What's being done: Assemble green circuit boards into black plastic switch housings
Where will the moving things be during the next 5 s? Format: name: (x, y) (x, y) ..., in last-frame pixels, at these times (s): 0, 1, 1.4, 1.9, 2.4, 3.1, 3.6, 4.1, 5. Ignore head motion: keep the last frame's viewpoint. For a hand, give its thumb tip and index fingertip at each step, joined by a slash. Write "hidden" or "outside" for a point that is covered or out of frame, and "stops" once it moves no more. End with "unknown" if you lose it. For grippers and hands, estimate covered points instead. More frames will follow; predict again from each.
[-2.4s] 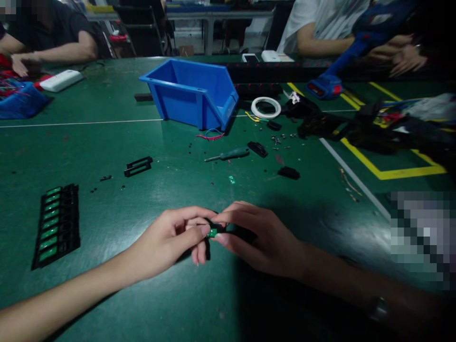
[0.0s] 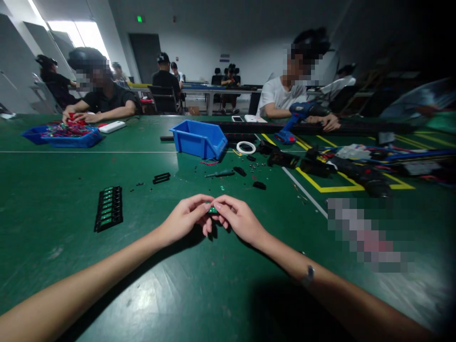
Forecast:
black switch housing with green circuit board: (213, 210) (211, 219) (209, 218) (210, 219) (210, 219) (210, 218) (210, 220) stops
left hand: (213, 204)/(218, 204) (210, 215)/(217, 212) (209, 215)/(218, 210) (211, 215)/(218, 211) (211, 215)/(217, 211) (211, 215)/(217, 211) (212, 215)/(216, 214) stops
right hand: (215, 204)/(211, 209) (212, 214)/(208, 220) (212, 214)/(206, 219) (212, 213)/(206, 218) (212, 214)/(207, 222) stops

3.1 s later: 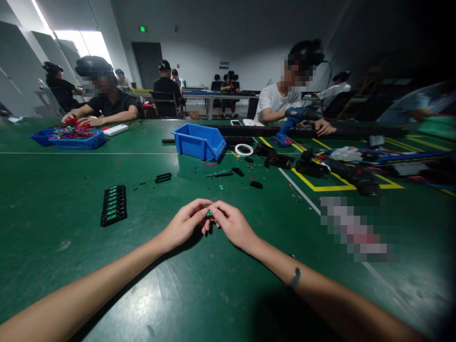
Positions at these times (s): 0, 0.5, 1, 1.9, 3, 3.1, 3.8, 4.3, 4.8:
right hand: (211, 208)/(206, 217) (211, 210)/(207, 217) (210, 211)/(207, 217) (212, 212)/(207, 217) (212, 207)/(207, 210) (211, 209)/(209, 206) (209, 216)/(213, 212) stops

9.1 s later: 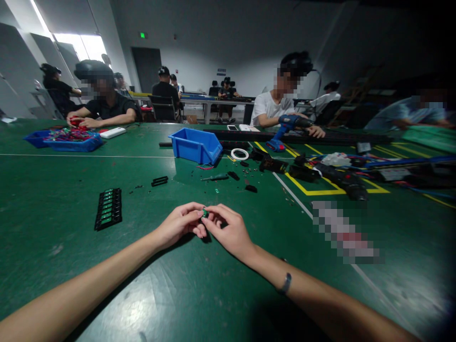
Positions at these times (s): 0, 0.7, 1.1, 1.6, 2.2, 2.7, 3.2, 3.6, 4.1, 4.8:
right hand: (206, 219)/(202, 213) (205, 221)/(202, 215) (204, 222)/(202, 216) (205, 216)/(200, 208) (210, 215)/(203, 203) (211, 215)/(204, 200) (209, 212)/(202, 196) (208, 211)/(202, 196) (207, 212)/(200, 199) (207, 211)/(199, 201)

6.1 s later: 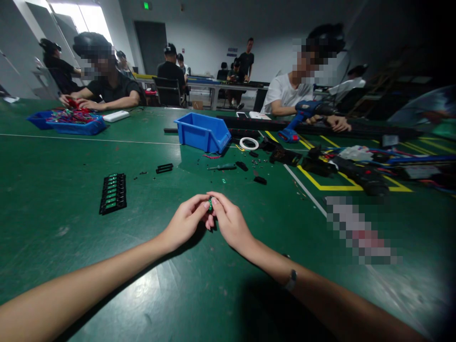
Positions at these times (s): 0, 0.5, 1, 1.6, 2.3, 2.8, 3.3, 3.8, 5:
left hand: (212, 203)/(218, 199) (216, 207)/(223, 205) (216, 207)/(221, 213) (215, 207)/(219, 203) (216, 208)/(219, 205) (214, 209)/(219, 204) (213, 207)/(217, 204) (214, 209)/(218, 209) (216, 210)/(218, 211)
right hand: (214, 200)/(204, 195) (216, 204)/(205, 200) (217, 205)/(207, 201) (219, 204)/(210, 198) (219, 202)/(211, 203) (218, 204)/(211, 200) (218, 205)/(211, 200) (213, 212)/(204, 199) (217, 206)/(204, 201)

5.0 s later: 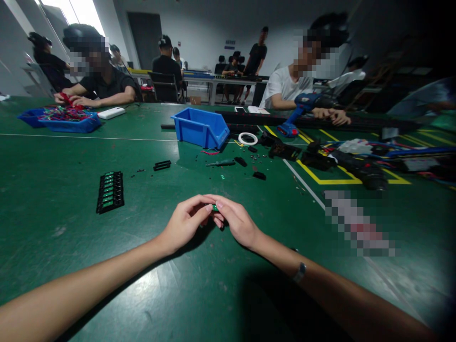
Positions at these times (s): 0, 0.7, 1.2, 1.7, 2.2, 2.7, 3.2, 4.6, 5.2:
black switch housing with green circuit board: (214, 208) (214, 209) (213, 210) (214, 207) (214, 204) (213, 200) stops
left hand: (215, 207)/(218, 208) (214, 206)/(216, 211) (214, 206)/(214, 215) (213, 205)/(216, 209) (216, 211)/(221, 202) (212, 208)/(214, 197) stops
right hand: (216, 203)/(203, 198) (217, 203)/(203, 198) (215, 205)/(201, 200) (216, 203)/(202, 199) (221, 193)/(213, 191) (212, 204)/(216, 200) stops

